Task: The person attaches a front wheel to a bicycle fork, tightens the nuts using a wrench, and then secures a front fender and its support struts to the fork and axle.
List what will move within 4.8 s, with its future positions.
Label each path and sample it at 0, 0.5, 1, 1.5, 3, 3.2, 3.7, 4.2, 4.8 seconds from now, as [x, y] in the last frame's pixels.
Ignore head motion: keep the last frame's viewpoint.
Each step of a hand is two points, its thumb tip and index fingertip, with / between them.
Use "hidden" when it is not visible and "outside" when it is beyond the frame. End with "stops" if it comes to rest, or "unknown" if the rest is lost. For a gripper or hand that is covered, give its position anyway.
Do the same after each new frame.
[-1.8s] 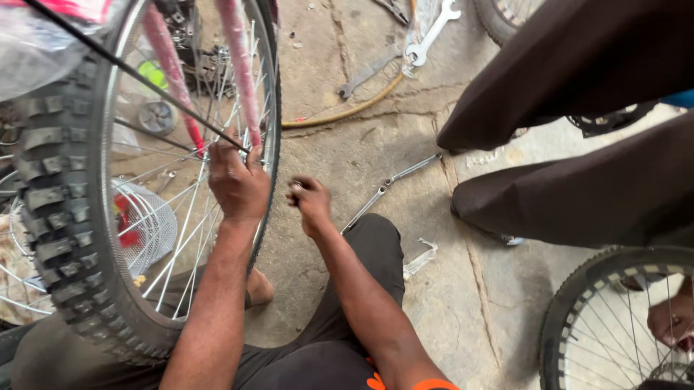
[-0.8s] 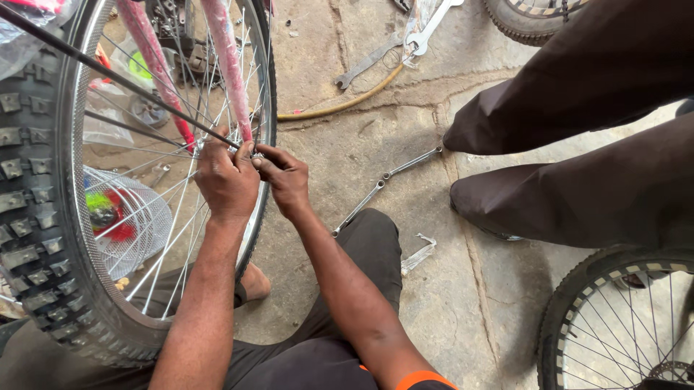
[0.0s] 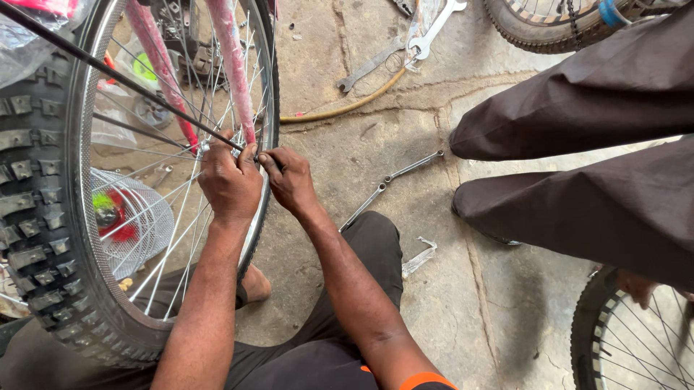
bicycle with pink fork and knobby front wheel: [146, 163] [148, 162] [148, 165] [148, 169] [155, 150] [153, 148] [147, 156] stops
black fender support strut: [125, 80] [122, 77] [121, 82] [122, 100] [118, 135] [121, 124] [121, 102] [124, 108] [122, 113]
small steel axle nut: [259, 158] [271, 157] [277, 163] [267, 163] hidden hidden [290, 177] [280, 172] [268, 165]
left hand: [252, 145]/[231, 132] [254, 145]/[234, 132] [254, 148]/[226, 125] [257, 157]/[208, 133] [260, 148]/[236, 137] [261, 149]/[238, 141] [257, 150]/[231, 142] stops
right hand: [263, 157]/[264, 155] [272, 158]/[270, 150] [259, 165]/[259, 154] [262, 144]/[250, 143] [259, 176]/[250, 162] [268, 176]/[260, 161] [283, 179]/[281, 170] [265, 160]/[260, 154] [275, 163]/[270, 156]

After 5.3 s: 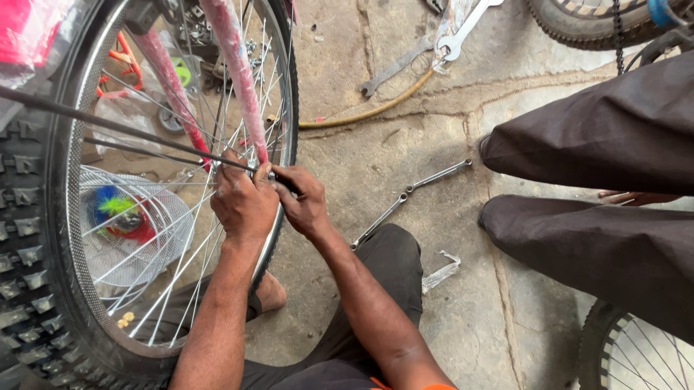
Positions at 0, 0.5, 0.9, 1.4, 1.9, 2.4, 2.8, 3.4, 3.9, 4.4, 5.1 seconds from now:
bicycle with pink fork and knobby front wheel: [154, 182] [153, 189] [177, 186] [185, 178] [171, 164] [160, 176] [174, 172] [189, 174] [183, 180] [192, 168] [178, 170]
black fender support strut: [128, 130] [119, 110] [153, 89] [174, 88] [165, 92] [149, 102] [172, 91] [196, 84] [185, 89] [186, 80] [173, 84]
left hand: [266, 166]/[236, 156] [263, 166]/[231, 155] [264, 168]/[222, 149] [268, 166]/[223, 147] [262, 166]/[233, 153] [256, 220]/[227, 211] [272, 185]/[220, 179] [263, 180]/[251, 188] [261, 179]/[255, 191] [260, 184]/[252, 190] [247, 212]/[231, 204]
right hand: [271, 183]/[271, 168] [271, 173]/[274, 170] [278, 164]/[272, 182] [278, 167]/[274, 167] [282, 155]/[273, 166] [284, 154]/[287, 154] [246, 186]/[260, 110] [258, 186]/[256, 125] [245, 192]/[266, 156] [252, 189]/[272, 158] [253, 181]/[268, 154]

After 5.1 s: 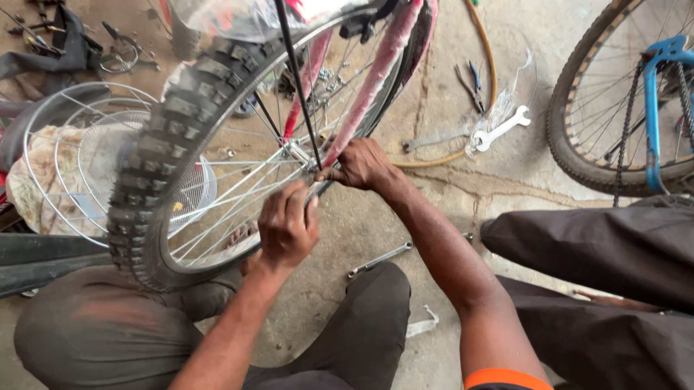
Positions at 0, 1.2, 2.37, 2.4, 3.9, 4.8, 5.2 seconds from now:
bicycle with pink fork and knobby front wheel: [260, 146] [257, 142] [260, 138] [258, 138] [253, 147] [267, 122] [280, 113]
black fender support strut: [299, 85] [256, 76] [222, 77] [223, 75] [264, 83] [212, 91] [224, 123]
left hand: [314, 199]/[305, 188] [328, 155]/[313, 140] [325, 167]/[311, 150] [324, 168]/[310, 150] [327, 124]/[325, 131] [313, 121]/[302, 131] [321, 128]/[305, 131]
right hand: [319, 179]/[330, 164] [335, 186]/[323, 182] [314, 194]/[312, 178] [314, 194]/[312, 180] [313, 188]/[308, 176] [296, 197]/[297, 188] [299, 200]/[298, 187]

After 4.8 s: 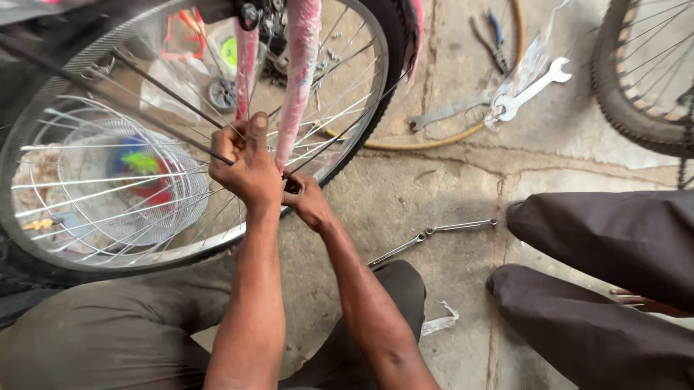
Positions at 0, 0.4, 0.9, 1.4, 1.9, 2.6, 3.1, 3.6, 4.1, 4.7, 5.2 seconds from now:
bicycle with pink fork and knobby front wheel: [201, 130] [212, 118] [218, 127] [173, 152] [132, 150] [143, 151] [145, 150] [145, 145] [147, 151] [144, 152] [154, 153]
black fender support strut: [117, 103] [151, 122] [164, 123] [117, 134] [102, 116] [92, 71] [67, 41] [100, 79] [115, 108] [116, 111] [142, 124]
left hand: [260, 119]/[251, 133] [268, 129]/[253, 133] [235, 127]/[246, 138] [250, 132]/[241, 139] [245, 128]/[231, 132] [249, 125]/[240, 134] [255, 127]/[247, 132] [253, 131]/[244, 137] [254, 129]/[243, 134] [252, 131]/[241, 139] [255, 133]/[238, 122]
right hand: [273, 200]/[275, 188] [272, 205]/[272, 189] [290, 205]/[291, 186] [308, 217]/[301, 211] [251, 202]/[257, 200] [255, 202]/[250, 195] [259, 198]/[263, 193] [263, 205]/[262, 200] [256, 201]/[261, 198] [258, 193]/[258, 188] [325, 258]/[328, 263]

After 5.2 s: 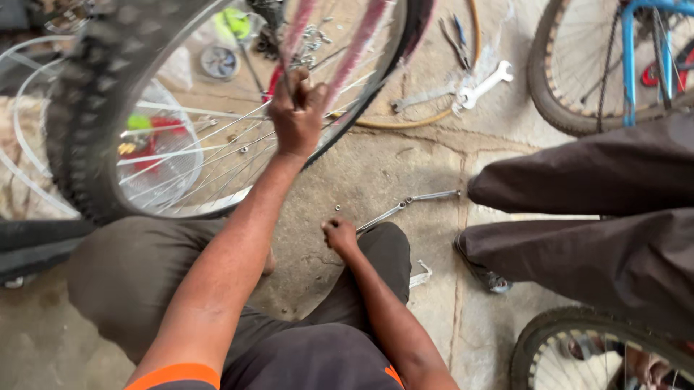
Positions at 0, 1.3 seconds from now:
bicycle with pink fork and knobby front wheel: [233, 92] [283, 117]
black fender support strut: [282, 49] [338, 49]
left hand: [322, 83]/[308, 73] [199, 224]/[146, 191]
right hand: [322, 225]/[324, 231] [453, 90]/[455, 65]

